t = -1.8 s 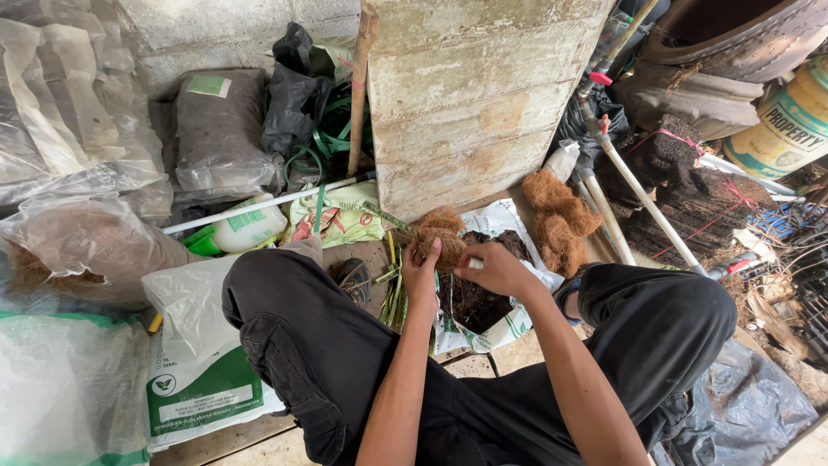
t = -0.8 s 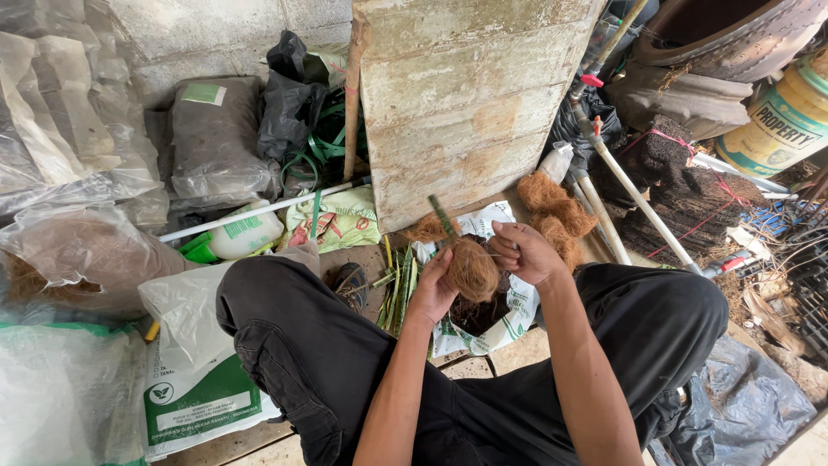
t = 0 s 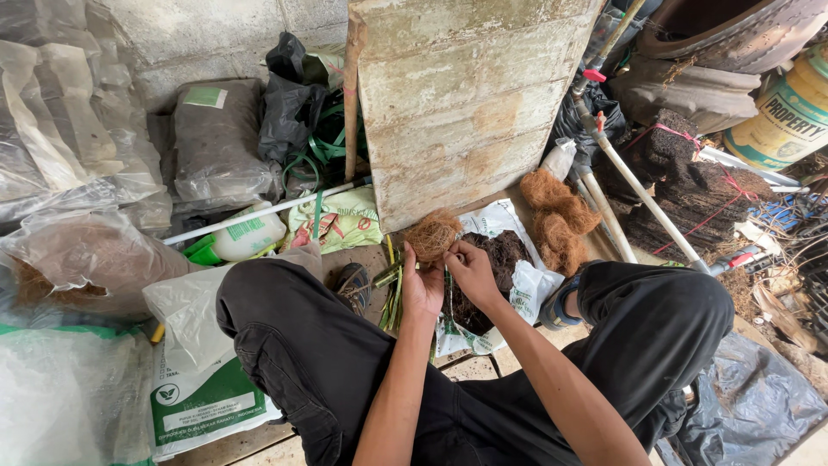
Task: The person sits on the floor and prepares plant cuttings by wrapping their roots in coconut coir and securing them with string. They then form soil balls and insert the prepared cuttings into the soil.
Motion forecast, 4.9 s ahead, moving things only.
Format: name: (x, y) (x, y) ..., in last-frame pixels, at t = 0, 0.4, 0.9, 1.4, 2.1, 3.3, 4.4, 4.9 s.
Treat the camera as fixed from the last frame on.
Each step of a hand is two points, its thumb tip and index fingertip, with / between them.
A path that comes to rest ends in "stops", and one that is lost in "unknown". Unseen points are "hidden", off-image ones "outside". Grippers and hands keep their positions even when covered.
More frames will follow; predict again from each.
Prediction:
coir-wrapped ball with green cutting: (432, 239) (435, 240) (449, 256) (458, 267) (455, 273) (450, 280) (439, 245) (440, 254)
small white spool of string: hidden hidden hidden (497, 278) (497, 261) (499, 259) (462, 277) (457, 275)
left hand: (404, 247)/(418, 238) (414, 246)/(428, 250) (452, 253)/(439, 245) (454, 253)/(448, 244) (436, 252)/(456, 254) (437, 257)/(468, 249) (415, 244)/(422, 237) (447, 254)/(427, 244)
right hand: (448, 254)/(450, 261) (431, 282)/(436, 280) (447, 265)/(453, 279) (471, 240)/(487, 252) (482, 247)/(466, 242) (481, 275)/(509, 280) (446, 290)/(448, 286) (448, 291)/(463, 298)

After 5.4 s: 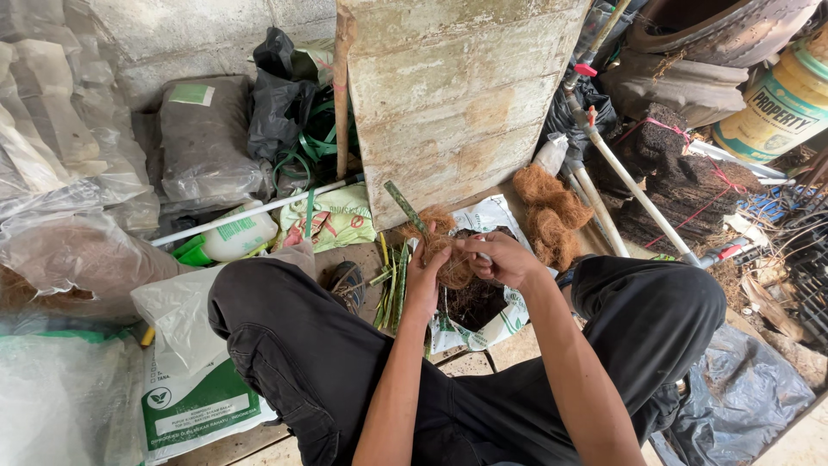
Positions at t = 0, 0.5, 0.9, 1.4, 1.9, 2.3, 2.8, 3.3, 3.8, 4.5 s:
coir-wrapped ball with green cutting: (448, 261) (445, 262) (447, 261) (439, 264) (409, 252) (428, 252) (437, 249) (453, 231) (454, 218) (444, 224)
left hand: (447, 250)/(434, 225) (439, 249)/(439, 240) (434, 248)/(440, 239) (447, 253)/(441, 238) (402, 244)/(407, 223) (426, 244)/(419, 226) (439, 245)/(429, 228) (436, 234)/(435, 228) (449, 230)/(438, 218) (441, 247)/(429, 233)
right hand: (462, 243)/(471, 253) (461, 236)/(479, 248) (461, 230)/(472, 249) (459, 228)/(485, 249) (529, 194)/(544, 215) (448, 247)/(459, 244) (435, 277)/(454, 252) (450, 253)/(460, 234) (452, 240)/(462, 219) (447, 246)/(454, 221)

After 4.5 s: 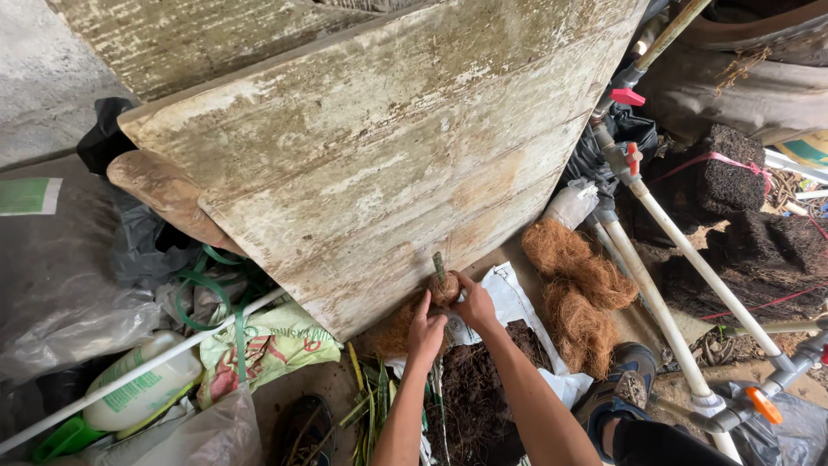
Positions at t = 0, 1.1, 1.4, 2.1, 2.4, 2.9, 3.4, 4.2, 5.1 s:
coir-wrapped ball with green cutting: (444, 286) (461, 281) (461, 281) (461, 281) (461, 281) (467, 287) (459, 286) (421, 305) (426, 297)
small white spool of string: hidden (485, 319) hidden hidden hidden hidden hidden hidden (485, 349)
left hand: (442, 319)/(424, 292) (450, 366)/(419, 316) (414, 348)/(411, 332) (447, 399)/(441, 388) (466, 385)/(465, 377) (466, 331)/(438, 307) (457, 338)/(428, 316) (453, 353)/(421, 322) (412, 385)/(394, 353)
right hand: (448, 308)/(455, 271) (475, 321)/(482, 313) (487, 352)/(489, 345) (538, 382)/(537, 369) (545, 359)/(540, 355) (464, 296)/(482, 284) (440, 297)/(473, 294) (429, 323)/(437, 292) (481, 355)/(485, 341)

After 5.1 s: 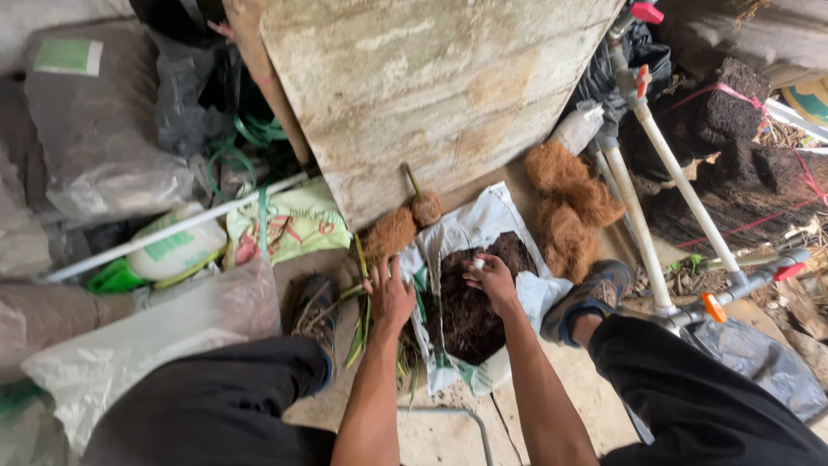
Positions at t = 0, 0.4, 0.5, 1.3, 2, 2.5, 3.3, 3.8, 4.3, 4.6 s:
small white spool of string: (477, 263) (428, 319) (425, 322) hidden hidden hidden hidden hidden hidden hidden
left hand: (409, 284)/(395, 255) (395, 330)/(395, 322) (394, 336)/(394, 329) (423, 339)/(419, 336) (429, 317)/(415, 323) (427, 322)/(426, 328) (434, 311)/(432, 317) (423, 315)/(424, 318) (440, 344)/(423, 358) (437, 354)/(429, 347)
right hand: (473, 267)/(477, 257) (425, 315)/(426, 305) (421, 319)/(423, 309) (480, 337)/(484, 330) (452, 329)/(451, 318) (455, 312)/(458, 307) (445, 306)/(457, 292) (461, 318)/(469, 311) (473, 331)/(481, 333) (446, 330)/(462, 303)

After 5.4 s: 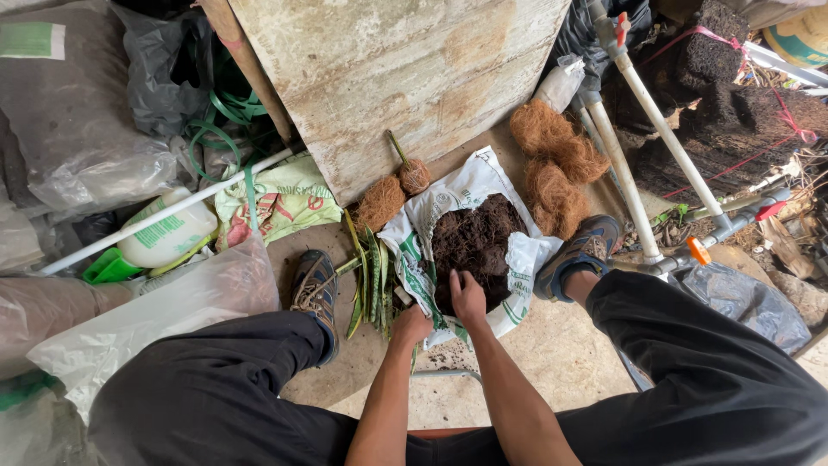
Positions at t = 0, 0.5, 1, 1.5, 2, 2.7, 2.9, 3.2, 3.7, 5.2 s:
clump of dark soil: (463, 276) (477, 265) (491, 264) (495, 275) (483, 284) stops
left hand: (428, 323)/(423, 323) (446, 286)/(431, 295) (493, 277)/(472, 254) (495, 292)/(479, 279) (480, 291)/(468, 263) (477, 287)/(470, 264) (477, 287)/(468, 263) (479, 283)/(472, 262) (479, 275)/(472, 255) (484, 269)/(481, 259)
right hand: (453, 273)/(460, 276) (488, 249)/(471, 246) (508, 248)/(497, 241) (505, 269)/(504, 253) (492, 279)/(490, 264) (488, 278)/(490, 267) (490, 275)/(491, 267) (494, 276)/(494, 263) (494, 267)/(491, 253) (488, 275)/(492, 266)

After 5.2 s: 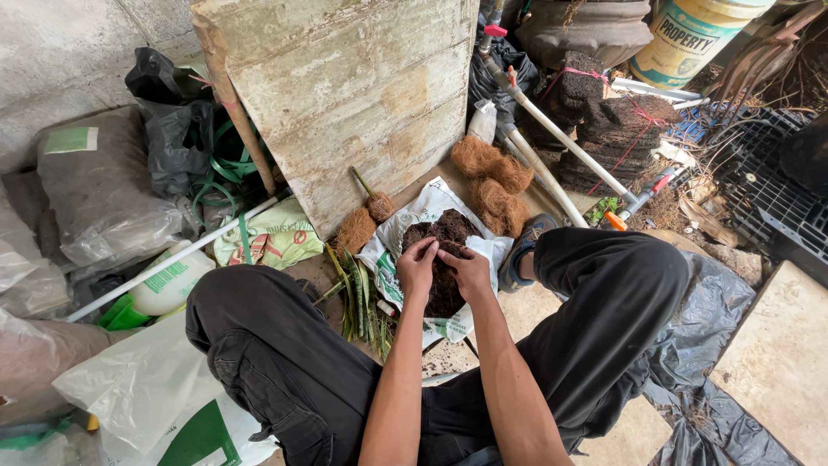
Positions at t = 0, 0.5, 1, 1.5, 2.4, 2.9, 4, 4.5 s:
clump of dark soil: (440, 255) (440, 254) (439, 255) (439, 255) (446, 246) (461, 248) (461, 245) (451, 250)
left hand: (436, 243)/(434, 239) (431, 243)/(429, 239) (420, 239)/(417, 235) (429, 246)/(419, 239) (424, 253)/(419, 247) (448, 251)/(447, 246) (462, 256)/(441, 246) (458, 246)/(450, 257)
right hand: (443, 253)/(446, 248) (442, 253)/(449, 249) (447, 253)/(452, 250) (449, 251)/(453, 247) (462, 236)/(465, 235) (473, 229)/(468, 227) (474, 231)/(466, 232) (464, 234)/(450, 237)

